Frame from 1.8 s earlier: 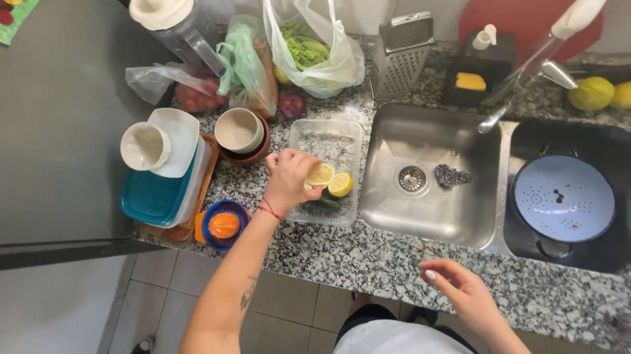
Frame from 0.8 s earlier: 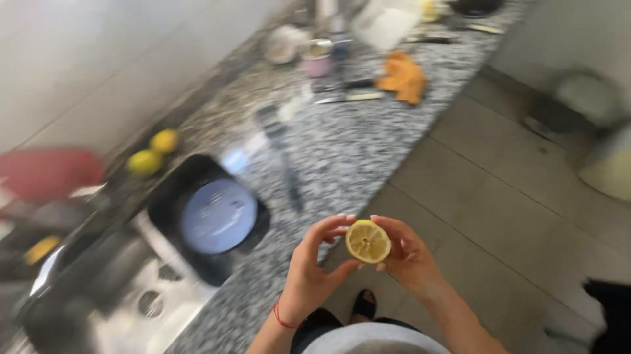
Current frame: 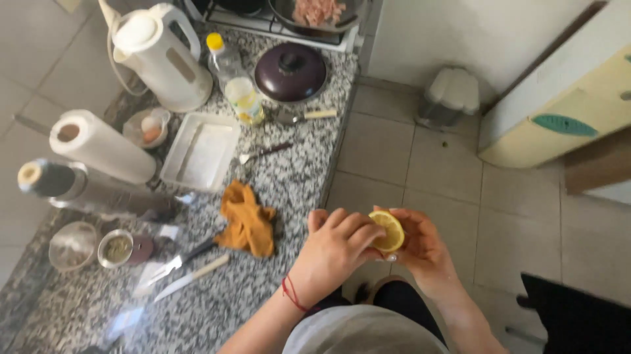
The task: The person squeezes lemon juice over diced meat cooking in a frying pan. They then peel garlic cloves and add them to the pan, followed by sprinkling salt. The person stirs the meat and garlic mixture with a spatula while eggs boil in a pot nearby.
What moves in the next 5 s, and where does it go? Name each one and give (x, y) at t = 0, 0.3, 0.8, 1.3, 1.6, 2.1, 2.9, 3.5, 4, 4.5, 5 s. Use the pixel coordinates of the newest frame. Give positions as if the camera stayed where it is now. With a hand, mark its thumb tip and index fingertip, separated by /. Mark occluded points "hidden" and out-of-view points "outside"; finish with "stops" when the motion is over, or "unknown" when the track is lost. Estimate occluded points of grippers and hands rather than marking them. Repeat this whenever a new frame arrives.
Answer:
lemon half: (386, 232) (384, 147) (355, 45) (319, 8) (316, 13) outside outside outside outside outside outside
left hand: (382, 253)/(378, 236) (386, 157)/(378, 145) (359, 51)/(351, 53) (305, 49)/(302, 47) (310, 14)/(307, 15) outside outside outside outside outside outside/(322, 12)
right hand: (391, 248)/(393, 215) (388, 163)/(383, 137) (366, 48)/(351, 37) outside/(304, 12) outside/(299, 19) outside outside outside outside outside outside

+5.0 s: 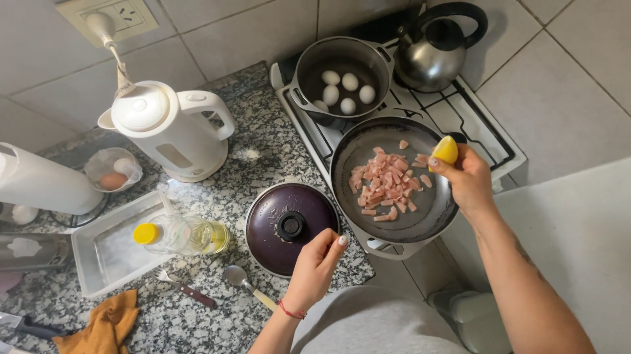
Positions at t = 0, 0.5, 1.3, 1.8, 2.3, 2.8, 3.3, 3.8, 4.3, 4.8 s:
lemon half: (444, 153) (442, 143) (442, 154) (443, 158) (434, 164) (440, 162) (446, 171) (438, 187) (438, 195) (426, 190)
left hand: (344, 237)/(336, 257) (334, 227)/(346, 225) (438, 136)/(442, 128) (418, 165)/(423, 172) (429, 174)/(420, 185) (422, 169)/(421, 193) (401, 180)/(408, 183) (425, 179)/(417, 188) (422, 185)/(419, 193) (408, 192)/(409, 206)
right hand: (429, 160)/(435, 152) (426, 154)/(436, 140) (437, 177)/(444, 134) (434, 179)/(440, 139) (425, 192)/(436, 148) (436, 185)/(433, 148) (468, 173)/(440, 154) (456, 165)/(426, 177) (449, 165)/(429, 186) (465, 165)/(435, 175)

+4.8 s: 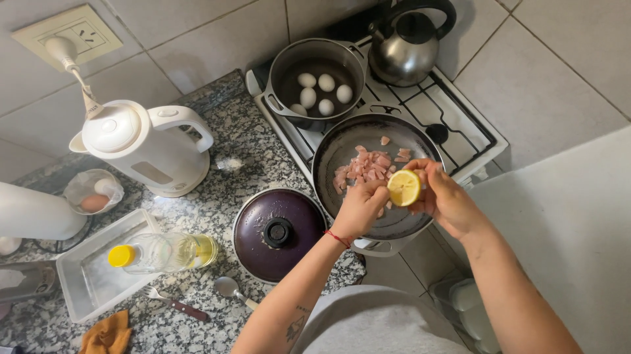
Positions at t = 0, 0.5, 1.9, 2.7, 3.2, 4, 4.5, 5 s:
lemon half: (403, 188) (407, 185) (407, 184) (410, 151) (395, 143) (414, 141) (422, 141) (415, 135)
left hand: (386, 192)/(388, 205) (377, 192)/(386, 199) (372, 193)/(378, 200) (312, 244)/(312, 251) (313, 246)/(310, 253) (314, 247)/(311, 256) stops
right hand: (437, 161)/(411, 172) (423, 193)/(405, 162) (408, 206)/(408, 165) (392, 161)/(402, 141) (382, 152)/(388, 136) (417, 159)/(417, 127) (421, 154)/(416, 131) (398, 145)/(405, 133)

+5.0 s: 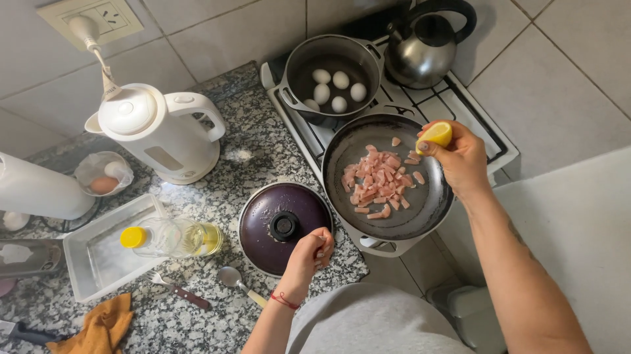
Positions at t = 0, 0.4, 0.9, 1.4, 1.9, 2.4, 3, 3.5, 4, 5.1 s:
lemon half: (435, 136) (429, 134) (426, 136) (431, 132) (421, 145) (435, 135) (434, 133) (430, 134) (439, 133) (448, 124)
left hand: (323, 246)/(321, 252) (325, 229)/(317, 250) (326, 230)/(318, 251) (326, 231)/(318, 251) (435, 159)/(405, 134) (442, 154)/(423, 133) (440, 149)/(421, 134) (434, 150)/(418, 136) (442, 114)/(414, 120) (448, 143)/(420, 128)
right hand: (416, 145)/(424, 132) (409, 145)/(419, 132) (405, 145)/(414, 132) (426, 134)/(432, 115) (417, 163)/(423, 132) (425, 152)/(432, 128) (431, 145)/(430, 127) (430, 144)/(426, 127) (438, 146)/(435, 106) (436, 153)/(446, 110)

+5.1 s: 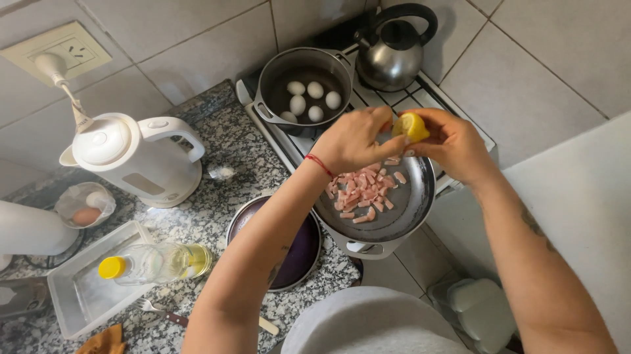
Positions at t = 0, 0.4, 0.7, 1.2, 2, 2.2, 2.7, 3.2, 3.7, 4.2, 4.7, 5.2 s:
lemon half: (410, 128) (406, 124) (402, 126) (398, 127) (391, 132) (392, 132) (389, 138) (459, 218) outside outside outside outside
left hand: (411, 146)/(386, 133) (410, 142)/(392, 128) (405, 140)/(386, 130) (397, 139)/(380, 133) (392, 144)/(375, 136) (395, 142)/(378, 136) (401, 147)/(378, 143) (435, 270)/(422, 279) (386, 309)/(377, 324) (496, 325)/(485, 336) (527, 330)/(531, 327) (564, 331)/(566, 335)
right hand: (402, 156)/(407, 114) (393, 139)/(396, 116) (391, 136)/(393, 120) (387, 136)/(390, 125) (384, 141)/(387, 135) (387, 140)/(390, 134) (383, 149)/(385, 132) (461, 237)/(474, 212) outside outside outside outside

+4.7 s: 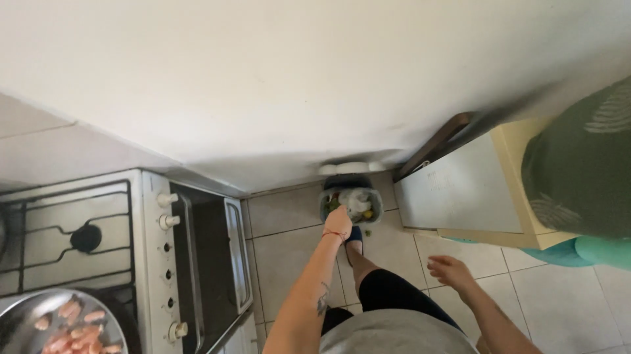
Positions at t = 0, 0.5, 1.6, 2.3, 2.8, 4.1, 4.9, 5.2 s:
diced raw meat: (74, 334) (74, 334) (74, 334) (74, 334) (74, 334) (74, 334) outside outside
left hand: (341, 220)/(345, 208) (346, 199)/(350, 199) outside outside outside outside outside outside
right hand: (430, 261)/(429, 259) (426, 264)/(424, 263) outside outside outside outside (125, 350)/(109, 345) outside

